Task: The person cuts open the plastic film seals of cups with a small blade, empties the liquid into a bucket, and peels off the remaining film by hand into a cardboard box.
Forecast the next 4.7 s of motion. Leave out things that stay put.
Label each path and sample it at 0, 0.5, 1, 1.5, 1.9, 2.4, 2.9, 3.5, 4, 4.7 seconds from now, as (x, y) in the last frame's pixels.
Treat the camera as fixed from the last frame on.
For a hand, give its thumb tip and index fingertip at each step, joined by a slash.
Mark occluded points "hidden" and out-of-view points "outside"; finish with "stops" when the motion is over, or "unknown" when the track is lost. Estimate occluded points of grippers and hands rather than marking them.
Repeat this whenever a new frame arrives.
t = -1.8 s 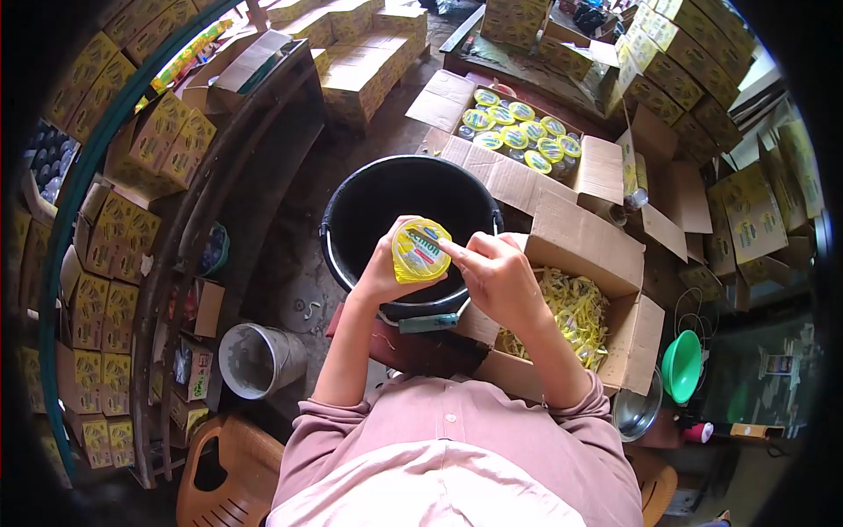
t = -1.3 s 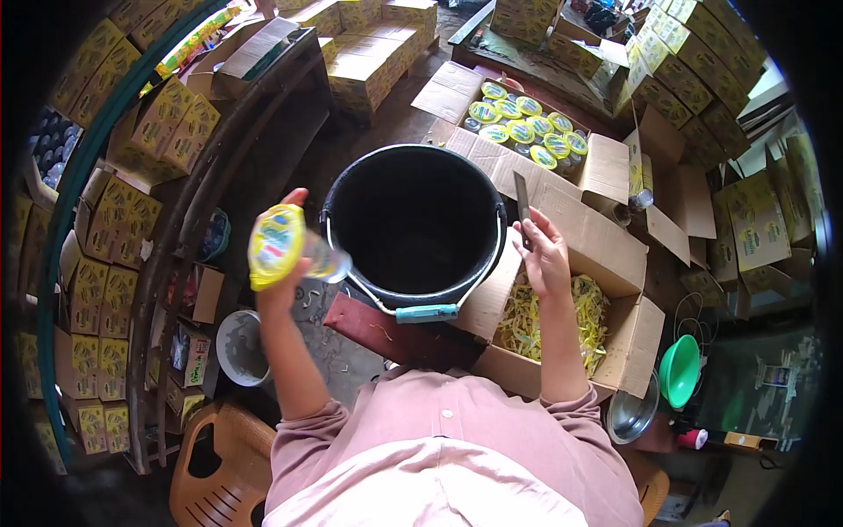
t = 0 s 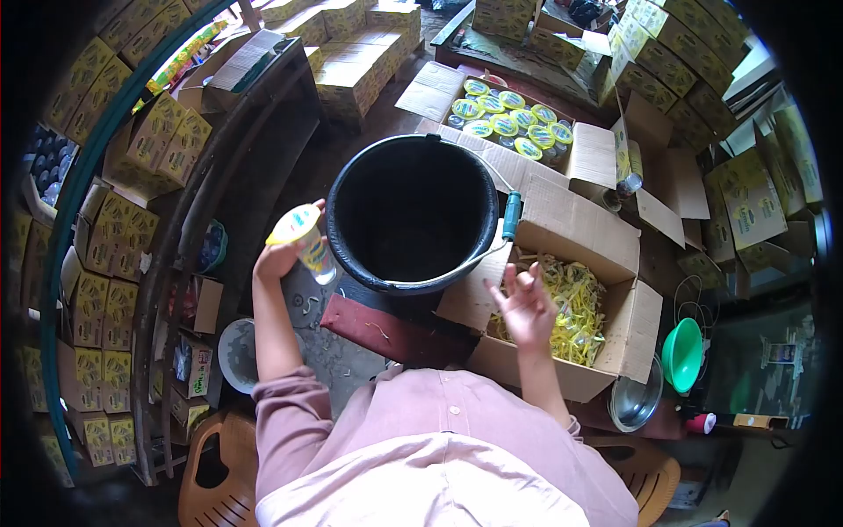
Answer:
clear plastic cup with yellow lemon film seal: (304, 242) (301, 290) (316, 292) (292, 309) (406, 224) (408, 221) stops
small metal blade: (516, 273) (512, 220) (469, 146) (476, 141) (442, 206) (417, 211) (415, 213) (421, 229) (456, 218) (429, 215)
left hand: (300, 243)/(317, 205) (301, 306)/(311, 249) (309, 306)/(321, 256) (314, 345)/(315, 284) (427, 247)/(409, 194) (430, 236)/(404, 196) (430, 238)/(404, 195) (429, 238)/(404, 196) (428, 245)/(411, 192) (421, 249)/(421, 195)
right hand: (540, 279)/(540, 267) (514, 238)/(514, 223) (475, 160)/(473, 150) (481, 154)/(483, 138) (467, 230)/(458, 203) (443, 242)/(430, 215) (436, 244)/(425, 221) (449, 262)/(433, 238) (493, 238)/(470, 220) (458, 227)/(433, 216)

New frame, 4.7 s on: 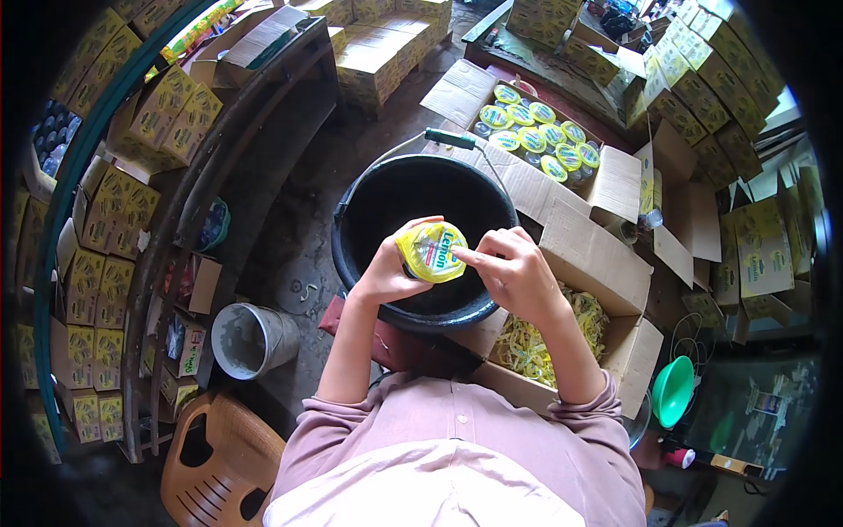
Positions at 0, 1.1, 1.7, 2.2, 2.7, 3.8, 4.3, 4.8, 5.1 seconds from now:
clear plastic cup with yellow lemon film seal: (432, 252) (438, 249) (394, 251) (408, 243) (405, 242) (417, 236) (405, 287) (421, 271) (408, 286)
small metal blade: (452, 250) (492, 251) (514, 299) (571, 330) (587, 326) (580, 329) (580, 329) (586, 331) (597, 341)
left hand: (438, 281)/(444, 222) (447, 271)/(444, 220) (414, 281)/(423, 252) (401, 270)/(409, 247) (411, 262)/(400, 236) (422, 259)/(416, 212) (394, 299)/(392, 285) (415, 295)/(403, 278) (393, 304)/(384, 287)
right hand: (481, 266)/(457, 254) (526, 270)/(506, 255) (534, 324)/(530, 307) (576, 350)/(583, 338) (585, 348)/(593, 337) (578, 352)/(587, 341) (578, 350)/(591, 338) (581, 355)/(596, 343) (586, 364)/(602, 345)

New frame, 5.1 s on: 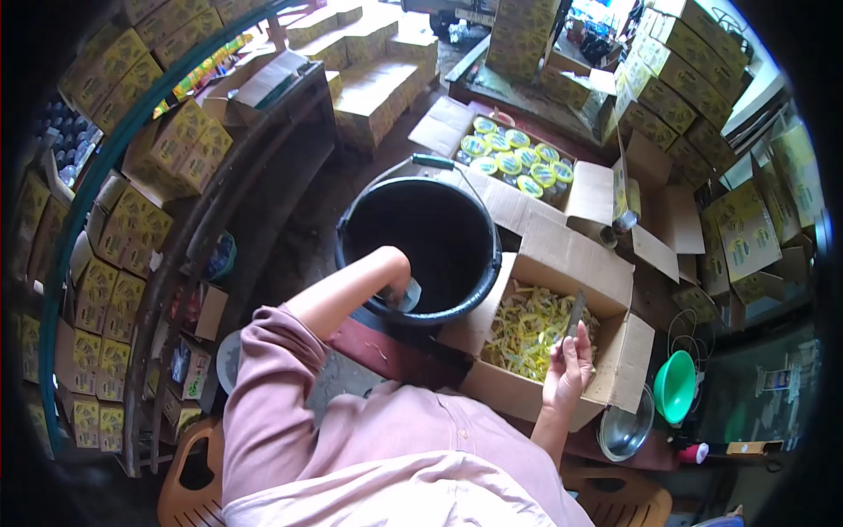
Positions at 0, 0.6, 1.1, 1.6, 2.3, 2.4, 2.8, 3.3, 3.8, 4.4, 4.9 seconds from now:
clear plastic cup with yellow lemon film seal: (402, 292) (391, 281) (424, 230) (426, 253) (433, 261) (434, 261) (434, 259) (438, 266) (436, 268) (439, 246) (440, 251)
small metal blade: (574, 319) (547, 311) (538, 304) (484, 265) (465, 255) (464, 255) (460, 253) stops
left hand: (389, 308)/(381, 295) (387, 297)/(383, 279) (425, 249)/(420, 221) (436, 277)/(409, 232) (440, 285)/(421, 236) (440, 285)/(421, 236) (442, 286)/(422, 239) (445, 293)/(437, 249) (433, 288)/(448, 252) (442, 275)/(433, 229) (449, 275)/(433, 233)
right hand: (567, 341)/(579, 323) (543, 334)/(551, 318) (530, 322)/(540, 307) (503, 277)/(500, 264) (486, 273)/(475, 257) (487, 273)/(473, 256) (478, 275)/(465, 254) (473, 265)/(461, 228) (477, 249)/(466, 216) (490, 250)/(478, 214) (484, 254)/(475, 218)

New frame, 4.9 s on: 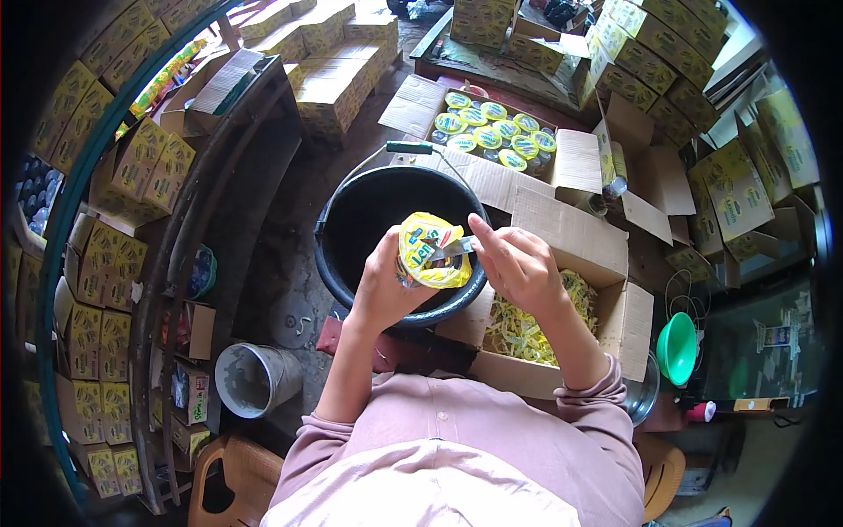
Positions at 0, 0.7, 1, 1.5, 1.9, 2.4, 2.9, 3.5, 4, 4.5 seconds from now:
clear plastic cup with yellow lemon film seal: (431, 252) (436, 261) (431, 263) (425, 255) (433, 239) (435, 262) (437, 275) (435, 270) (442, 255) (443, 276)
small metal blade: (454, 248) (457, 248) (455, 245) (458, 226) (461, 224) (470, 221) (470, 222) (476, 217) (477, 223) (463, 245)
left hand: (444, 276)/(421, 232) (445, 294)/(443, 242) (438, 297)/(452, 257) (422, 287)/(442, 241) (449, 263)/(425, 215) (447, 292)/(456, 246) (424, 308)/(453, 304) (428, 289)/(455, 236) (455, 298)/(457, 236) (447, 315)/(468, 273)
right hand: (481, 251)/(470, 215) (476, 250)/(464, 214) (470, 245)/(457, 210) (466, 234)/(451, 201) (471, 225)/(452, 197) (472, 233)/(456, 209) (467, 247)/(456, 225) (476, 238)/(463, 224) (480, 238)/(465, 218) (472, 257)/(459, 234)

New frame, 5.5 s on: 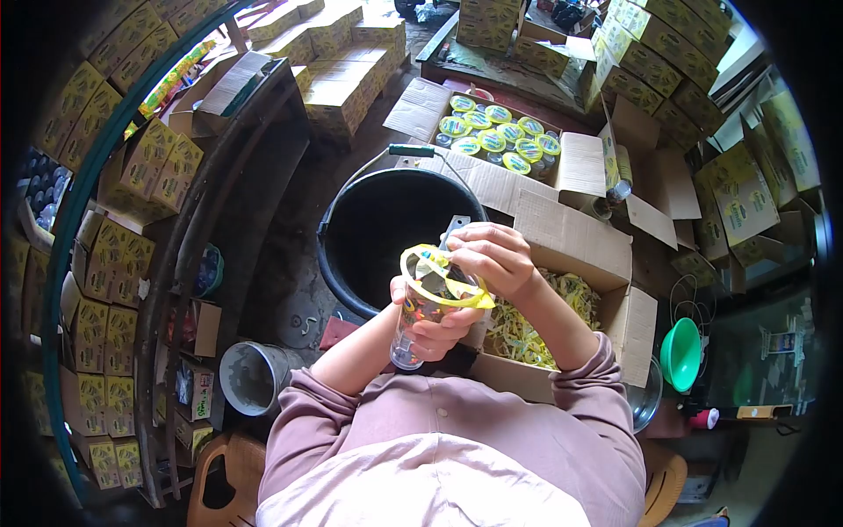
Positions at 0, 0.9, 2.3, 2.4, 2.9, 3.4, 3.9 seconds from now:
clear plastic cup with yellow lemon film seal: (432, 299) (450, 257) (418, 261) (416, 250) (401, 242) stops
small metal blade: (454, 235) (486, 212) (562, 326) (555, 299) (448, 236) (434, 242) (433, 243)
left hand: (390, 296)/(449, 320) (468, 287)/(463, 241) (441, 285)/(425, 236) (435, 281)/(417, 228) (427, 260)/(385, 226) (426, 259)/(376, 222) (425, 259)/(377, 220)
right hand: (454, 263)/(453, 255) (475, 243)/(476, 238) (574, 336)/(572, 312) (560, 316)/(558, 298) (446, 250)/(453, 239) (431, 254)/(436, 244) (429, 258)/(434, 251)

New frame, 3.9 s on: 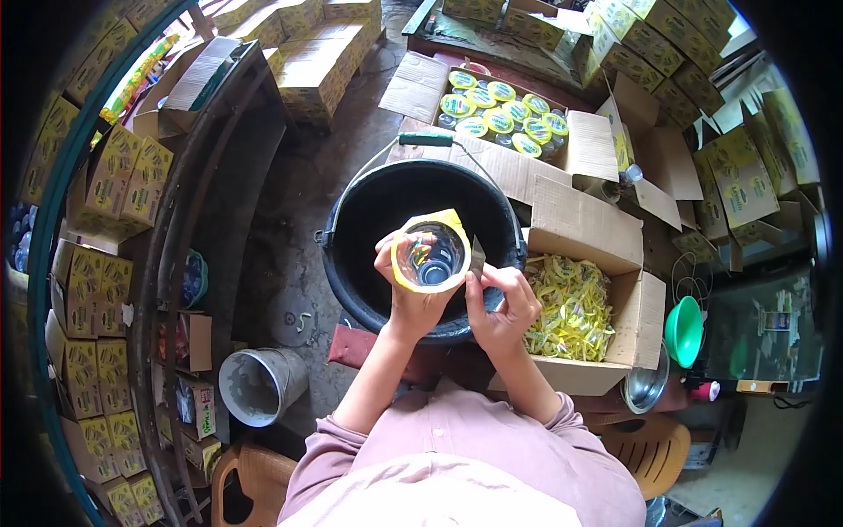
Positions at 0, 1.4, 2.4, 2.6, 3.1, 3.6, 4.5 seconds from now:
clear plastic cup with yellow lemon film seal: (431, 254) (433, 260) (444, 266) (443, 265) (450, 268) stops
small metal blade: (477, 260) (490, 253) (491, 254) (488, 262) (491, 248) stops
left hand: (463, 275)/(405, 234) (465, 278)/(430, 240) (473, 285)/(432, 246) (474, 284)/(429, 246) (476, 288)/(438, 249) (476, 295)/(443, 248) (471, 300)/(451, 240)
right hand: (472, 276)/(480, 271) (487, 271)/(495, 262) (487, 270)/(494, 265) (484, 277)/(491, 275) (490, 266)/(495, 257) stops

